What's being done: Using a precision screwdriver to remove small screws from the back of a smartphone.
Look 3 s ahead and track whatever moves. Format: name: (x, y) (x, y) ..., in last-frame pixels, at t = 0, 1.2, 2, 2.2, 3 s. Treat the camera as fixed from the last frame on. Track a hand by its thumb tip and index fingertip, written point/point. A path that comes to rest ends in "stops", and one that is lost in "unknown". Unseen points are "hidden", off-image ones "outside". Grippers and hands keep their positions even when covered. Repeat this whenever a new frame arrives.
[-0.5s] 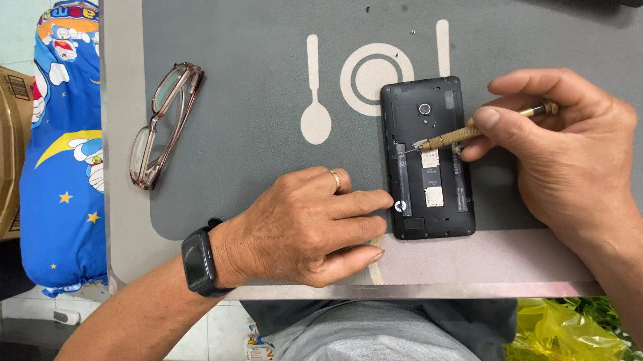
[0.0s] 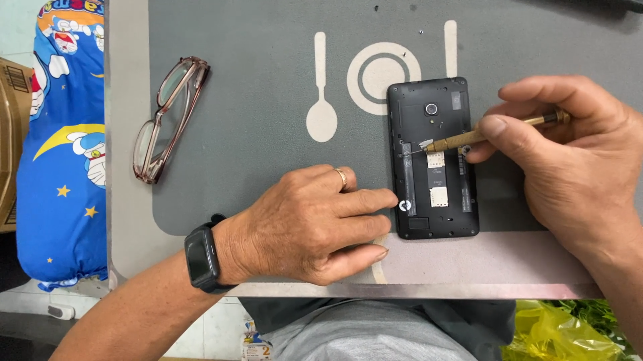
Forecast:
gold precision screwdriver: (486, 133) (491, 148) (485, 160) stops
right hand: (483, 120)/(505, 97) (496, 155)/(525, 121) (492, 167)/(509, 149) (490, 166)/(510, 149) (482, 161)/(498, 153)

